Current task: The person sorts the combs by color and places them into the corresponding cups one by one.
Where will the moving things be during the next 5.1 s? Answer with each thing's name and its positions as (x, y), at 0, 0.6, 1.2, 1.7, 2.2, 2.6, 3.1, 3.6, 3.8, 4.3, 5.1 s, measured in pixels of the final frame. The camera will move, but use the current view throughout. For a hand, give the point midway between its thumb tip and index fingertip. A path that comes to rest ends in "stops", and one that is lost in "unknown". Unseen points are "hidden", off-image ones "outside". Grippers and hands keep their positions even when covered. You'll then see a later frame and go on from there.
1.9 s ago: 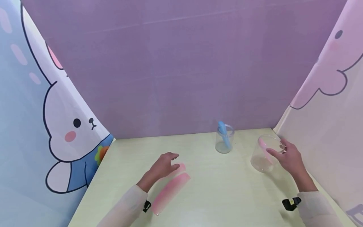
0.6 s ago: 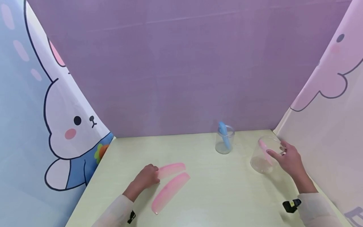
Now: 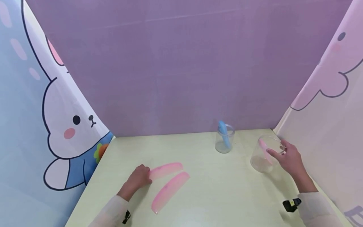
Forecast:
pink comb: (165, 170) (163, 170) (166, 167) (173, 165) (183, 163) (191, 161) (195, 158) (201, 158) (203, 157) (207, 156) (214, 153)
left hand: (147, 180) (145, 181) (148, 177) (154, 175) (165, 172) (172, 170) (176, 168) (182, 168) (183, 167) (188, 166) (195, 163)

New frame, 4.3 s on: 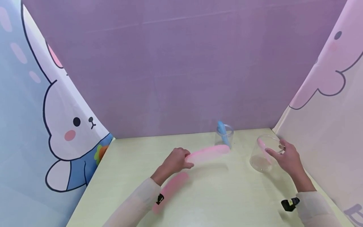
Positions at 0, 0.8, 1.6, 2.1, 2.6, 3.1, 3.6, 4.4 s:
pink comb: (206, 153) (214, 151) (228, 148) (236, 147) (240, 147) (247, 143) (256, 141) (264, 151)
left hand: (188, 163) (195, 161) (210, 157) (216, 156) (219, 154) (228, 147) (247, 138) (254, 139)

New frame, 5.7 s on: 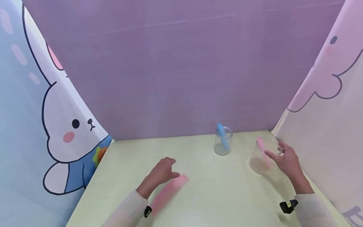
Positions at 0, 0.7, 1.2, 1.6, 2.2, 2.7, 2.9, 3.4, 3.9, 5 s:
pink comb: (169, 194) (169, 194) (168, 193) (169, 194) (169, 193) (171, 189) (171, 184) (179, 178) (185, 174) (196, 164)
left hand: (176, 169) (160, 194) (157, 206) (156, 211) (154, 209) (153, 204) (154, 200) (162, 193) (168, 187) (178, 176)

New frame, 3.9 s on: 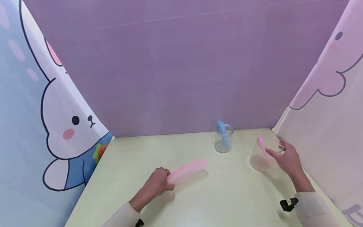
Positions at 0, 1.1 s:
pink comb: (185, 172) (196, 162)
left hand: (168, 184) (178, 174)

